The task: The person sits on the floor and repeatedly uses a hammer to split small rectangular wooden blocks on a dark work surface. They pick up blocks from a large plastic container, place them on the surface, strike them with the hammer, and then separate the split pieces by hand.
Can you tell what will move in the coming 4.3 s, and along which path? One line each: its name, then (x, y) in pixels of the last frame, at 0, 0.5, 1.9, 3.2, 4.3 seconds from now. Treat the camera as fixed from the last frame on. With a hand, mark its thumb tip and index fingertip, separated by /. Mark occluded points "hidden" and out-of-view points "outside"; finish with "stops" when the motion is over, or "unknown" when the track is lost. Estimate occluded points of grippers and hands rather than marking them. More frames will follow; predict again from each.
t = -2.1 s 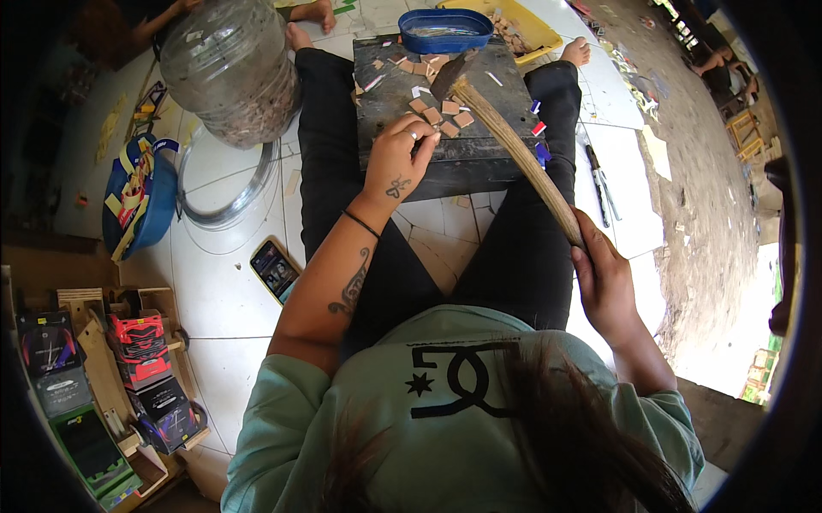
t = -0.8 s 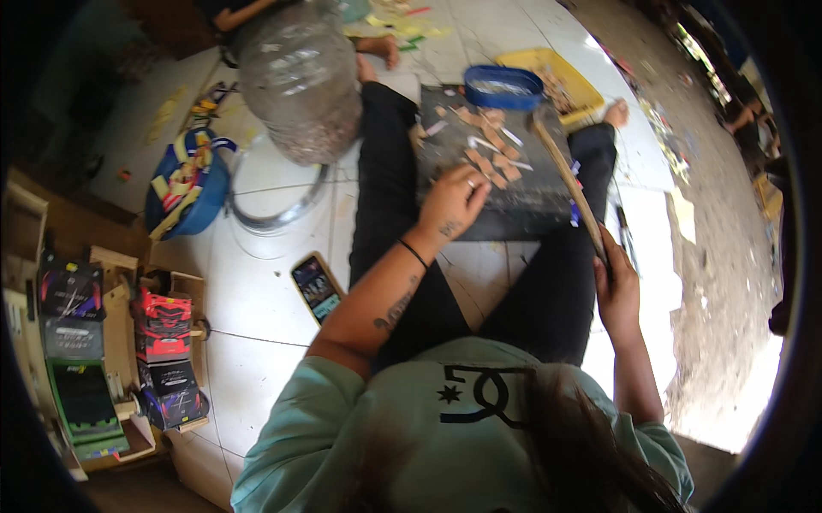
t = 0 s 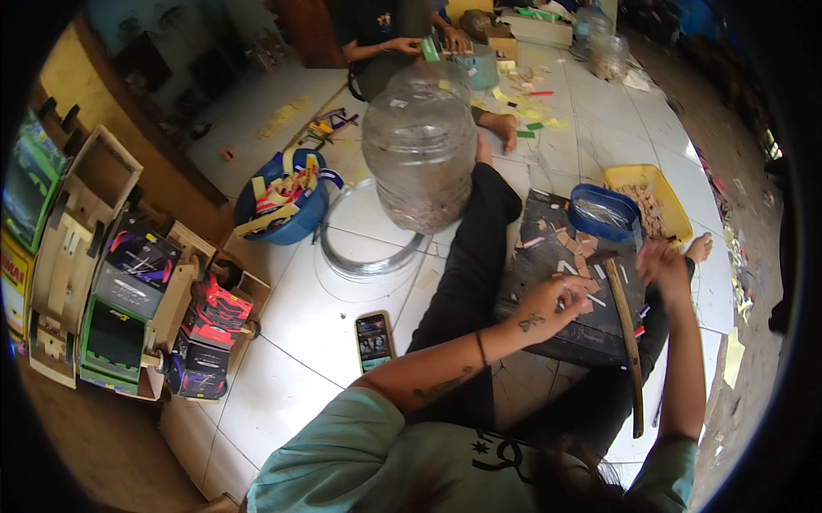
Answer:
wooden-handled hammer: (627, 331) (627, 331) (627, 331) (627, 331) (590, 370)
thin metal pin: hidden hidden (587, 294) (558, 306) (556, 303)
left hand: (583, 303)/(586, 290) (545, 305)/(549, 287) (552, 327)/(551, 319) (555, 319)/(552, 313) (559, 315)/(552, 313)
right hand: (648, 252)/(645, 255) (610, 204)/(610, 197) (590, 298)/(593, 289) (563, 317)/(566, 311) (599, 452)/(616, 419)

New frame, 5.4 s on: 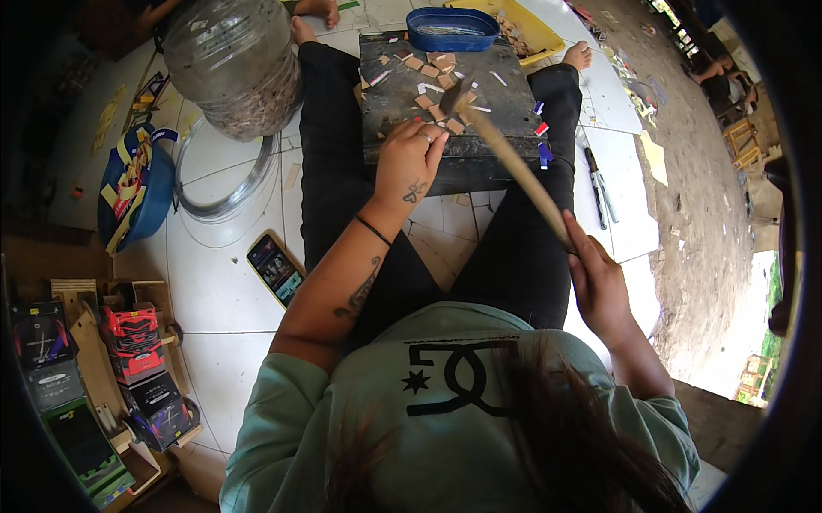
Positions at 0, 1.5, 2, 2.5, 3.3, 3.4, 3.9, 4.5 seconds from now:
wooden-handled hammer: (518, 168) (523, 116) (511, 103) stops
small wooden block: (439, 131) (434, 136) (496, 151) hidden hidden hidden hidden hidden
thin metal pin: hidden hidden hidden hidden hidden (457, 25) (453, 115) (447, 131)
left hand: (445, 135)/(440, 135) (440, 141)/(435, 133) (488, 157)/(484, 152) (452, 159)/(451, 150) (415, 75)/(421, 61) (418, 79)/(421, 66) (444, 147)/(439, 141) (446, 150)/(438, 143)
right hand: (573, 258)/(572, 210) (560, 177)/(560, 146) (501, 163)/(495, 152) (530, 18)/(526, 17) (457, 22)/(457, 25) (458, 15)/(457, 19) (462, 108)/(461, 103) (457, 133)/(455, 127)

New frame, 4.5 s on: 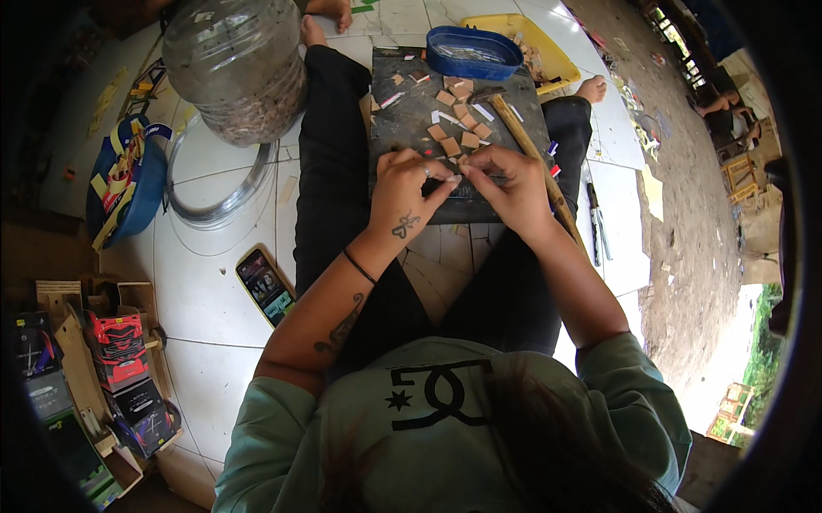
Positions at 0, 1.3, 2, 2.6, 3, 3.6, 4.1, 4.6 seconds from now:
wooden-handled hammer: (539, 164) (539, 164) (555, 193) (551, 193) (527, 214) (557, 206) (542, 168) (543, 180)
small wooden block: (456, 177) (457, 167) (458, 166) (459, 165) (457, 164) (457, 166) (456, 165) (511, 236)
thin metal pin: (459, 168) hidden hidden hidden hidden hidden hidden (495, 228)
left hand: (454, 185)/(447, 178) (462, 175)/(457, 172) (472, 170)/(467, 169) (462, 169)/(457, 171) (459, 169)/(453, 172) (459, 169)/(453, 172) (459, 171)/(457, 168) (481, 223)/(483, 214)
right hand: (468, 171)/(468, 165) (508, 176)/(518, 147) (582, 282)/(583, 249) (579, 298)/(581, 257) (576, 306)/(581, 266) (574, 302)/(579, 264) (565, 231)/(570, 197) (515, 235)/(506, 225)

